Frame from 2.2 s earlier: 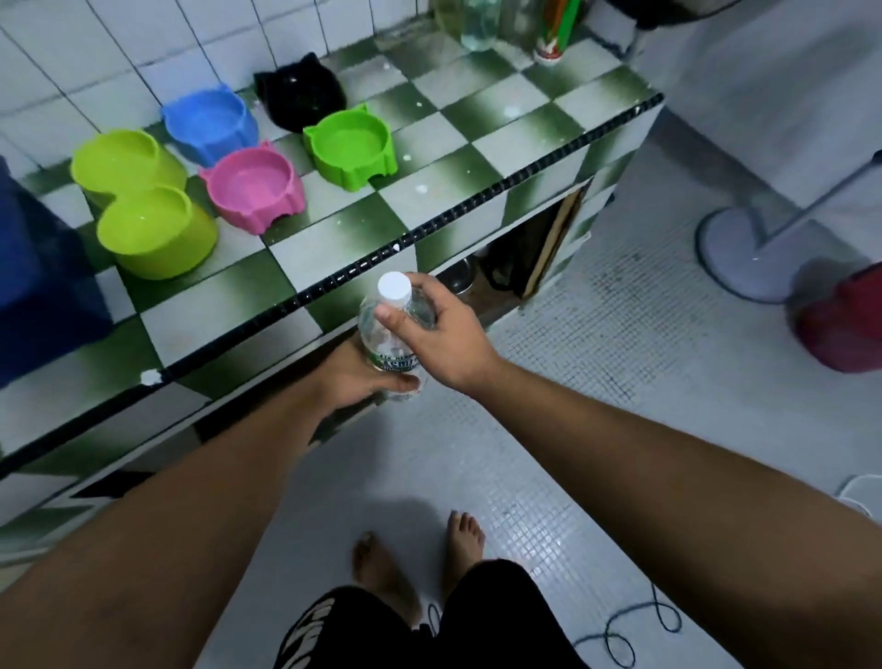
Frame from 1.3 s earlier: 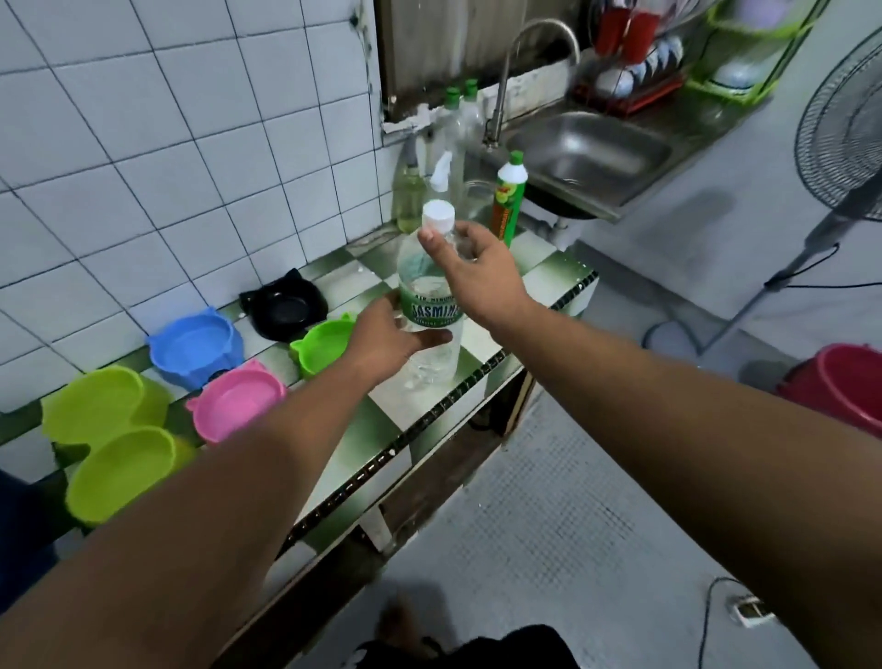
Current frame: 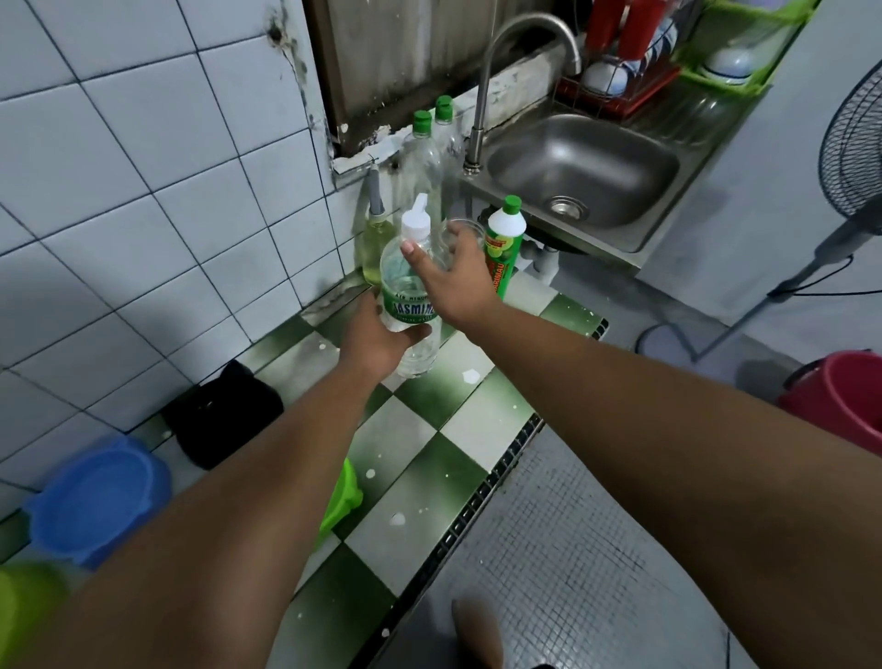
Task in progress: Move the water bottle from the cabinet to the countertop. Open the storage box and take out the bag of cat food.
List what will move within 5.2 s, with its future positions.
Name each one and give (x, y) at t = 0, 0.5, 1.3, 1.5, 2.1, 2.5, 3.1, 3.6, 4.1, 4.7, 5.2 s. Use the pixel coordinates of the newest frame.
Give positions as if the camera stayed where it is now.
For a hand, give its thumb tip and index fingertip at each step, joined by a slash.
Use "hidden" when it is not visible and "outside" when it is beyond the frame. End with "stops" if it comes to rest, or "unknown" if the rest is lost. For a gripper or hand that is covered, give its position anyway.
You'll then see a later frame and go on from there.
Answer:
clear water bottle with green label and white cap: (411, 297) (408, 345) stops
left hand: (432, 327)/(396, 293) (389, 390)/(346, 338) outside outside outside outside outside outside outside unknown
right hand: (400, 239)/(444, 228) (338, 337)/(384, 310) outside outside outside outside outside outside outside unknown

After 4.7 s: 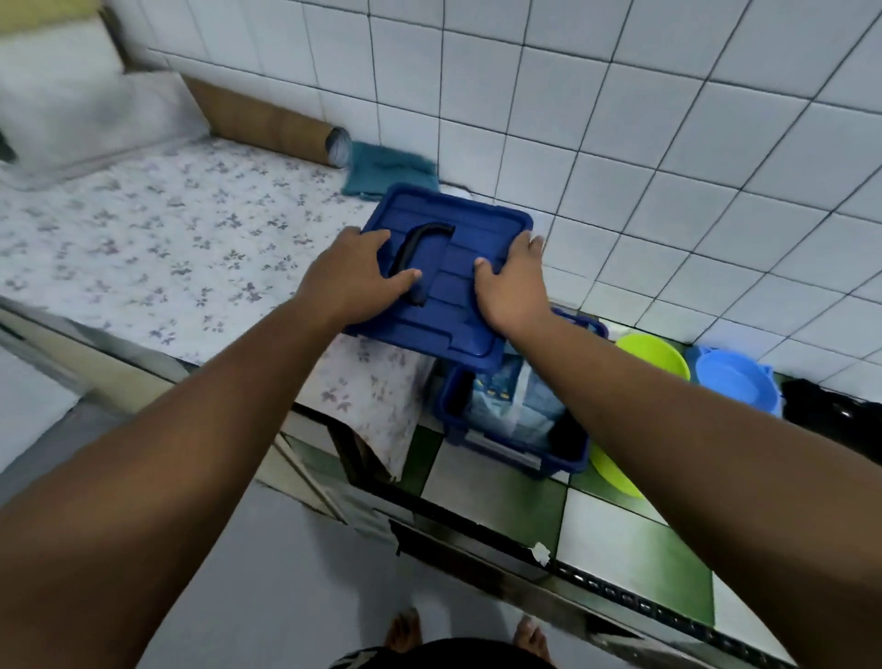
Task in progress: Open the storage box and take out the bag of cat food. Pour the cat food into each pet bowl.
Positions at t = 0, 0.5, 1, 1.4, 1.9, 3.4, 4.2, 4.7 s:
blue storage box lid with black handle: (438, 276) (333, 280) (326, 285) (302, 276) stops
light blue foil cat food bag with white seam: (515, 400) (515, 400) (515, 400) (515, 400) (528, 393) (526, 388) (585, 312) (782, 347)
left hand: (421, 269)/(382, 228) (316, 274)/(288, 242) (327, 258)/(303, 229) (490, 333)/(490, 317) (503, 373)/(512, 344) (477, 377)/(492, 371) (532, 291)/(528, 250) (715, 342)/(715, 330)
right hand: (482, 256)/(530, 232) (355, 261)/(404, 236) (359, 259)/(406, 242) (539, 312)/(538, 312) (577, 389)/(578, 361) (582, 389)/(574, 372) (680, 278)/(672, 282) outside

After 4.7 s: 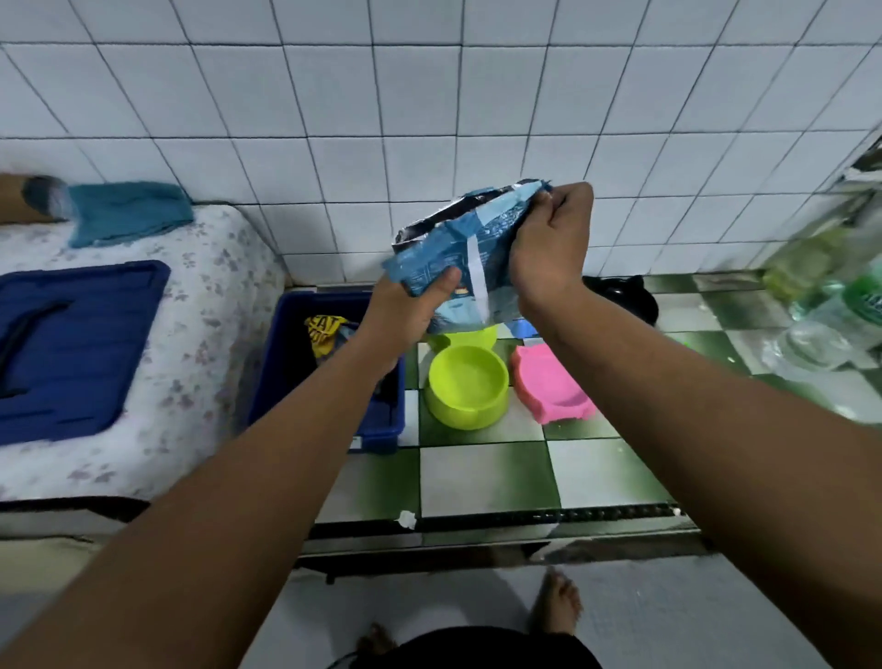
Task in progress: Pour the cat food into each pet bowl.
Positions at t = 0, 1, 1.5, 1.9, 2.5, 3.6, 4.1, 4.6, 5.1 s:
light blue foil cat food bag with white seam: (466, 262) (651, 244) (630, 248) (624, 256) (619, 259) (618, 257) (617, 257) (615, 255) (642, 239)
left hand: (451, 275)/(450, 264) (660, 283)/(646, 279) (648, 273)/(637, 274) (644, 274)/(642, 278) (634, 267)/(630, 280) (630, 263)/(639, 275) (628, 264)/(639, 275) (634, 269)/(624, 278) (661, 261)/(634, 265)
right hand: (550, 196)/(546, 204) (679, 187)/(672, 195) (641, 189)/(636, 196) (622, 197)/(619, 202) (606, 196)/(604, 200) (596, 204)/(591, 203) (590, 202)/(586, 203) (616, 190)/(615, 200) (681, 175)/(673, 185)

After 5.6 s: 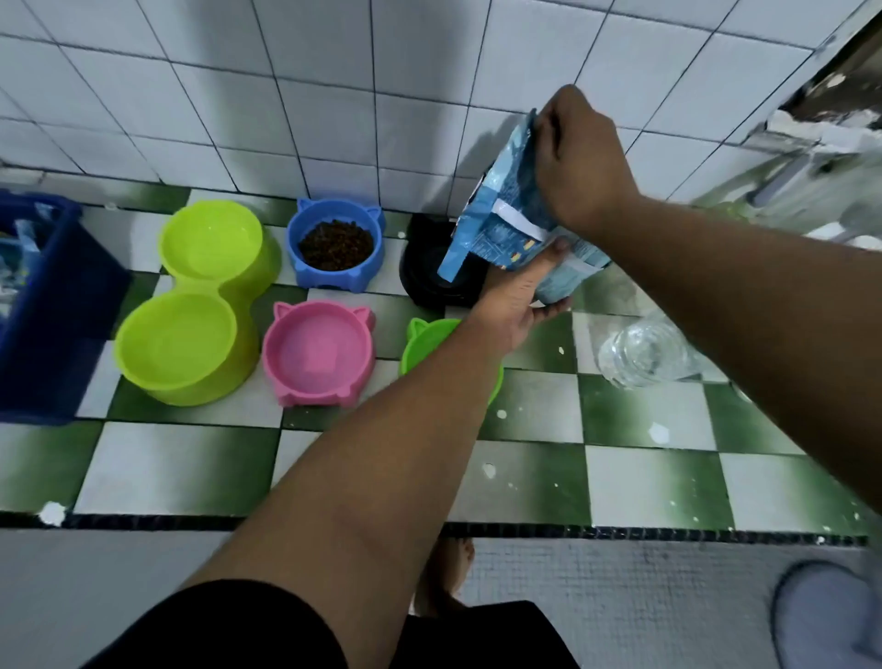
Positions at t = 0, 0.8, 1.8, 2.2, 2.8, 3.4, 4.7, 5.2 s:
light blue foil cat food bag with white seam: (521, 221) (519, 242) (519, 234) (529, 223) (499, 223) (386, 308) (373, 321) (384, 318)
left hand: (567, 249)/(548, 254) (567, 242)/(561, 254) (561, 232)/(563, 252) (582, 237)/(558, 246) (545, 245)/(511, 242) (427, 315)/(431, 315) (408, 322)/(422, 333) (416, 315)/(445, 329)
right hand: (548, 111)/(548, 128) (500, 153)/(501, 161) (498, 142)/(503, 150) (554, 135)/(552, 146) (548, 116)/(541, 138) (337, 215)/(356, 227) (312, 226)/(326, 229) (310, 220)/(326, 223)

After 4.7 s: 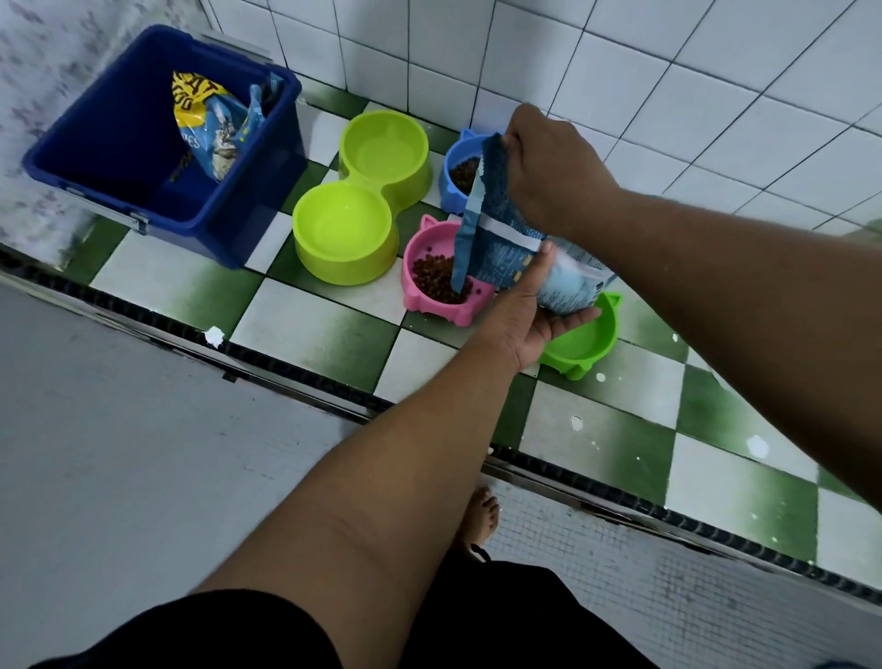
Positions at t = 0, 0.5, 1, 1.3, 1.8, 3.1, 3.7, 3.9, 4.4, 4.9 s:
light blue foil cat food bag with white seam: (525, 243) (539, 242) (533, 240) (552, 237) (631, 247) (660, 319) (672, 321) (672, 320) (690, 333) (704, 339)
left hand: (554, 254)/(560, 271) (567, 248)/(585, 271) (571, 258)/(576, 276) (588, 263)/(569, 265) (663, 280)/(640, 274) (695, 329)/(701, 359) (706, 335)/(711, 366) (707, 335)/(707, 364) (708, 342)/(671, 349) (651, 302)/(641, 314)
right hand: (511, 134)/(516, 144) (517, 125)/(522, 135) (537, 124)/(544, 142) (605, 128)/(601, 152) (706, 134)/(696, 149) (655, 216)/(662, 224) (673, 216)/(677, 223) (679, 218)/(682, 228) (792, 256)/(769, 273) (840, 311)/(826, 316)

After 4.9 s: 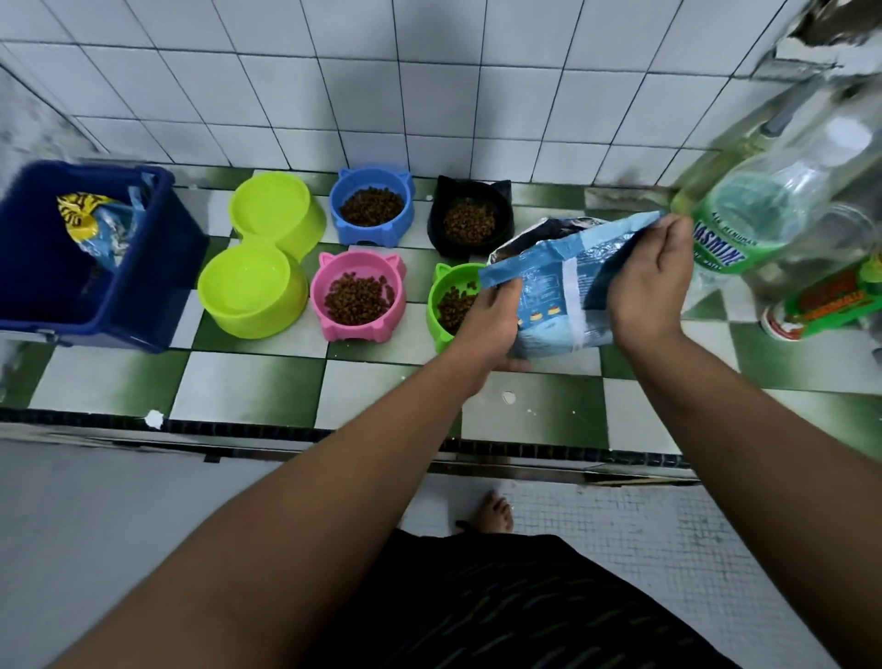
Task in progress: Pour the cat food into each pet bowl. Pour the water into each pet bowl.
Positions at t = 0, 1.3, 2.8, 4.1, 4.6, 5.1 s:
light blue foil cat food bag with white seam: (568, 287) (283, 217) (0, 247) (2, 237) hidden hidden
left hand: (515, 269)/(519, 282) (266, 176)/(263, 166) (35, 204)/(31, 208) (177, 207)/(174, 147) (591, 246)/(583, 187) (768, 270)/(735, 188)
right hand: (659, 228)/(646, 237) (414, 162)/(402, 174) (101, 211)/(107, 211) (171, 206)/(184, 181) (614, 216)/(638, 187) (814, 141)/(863, 155)

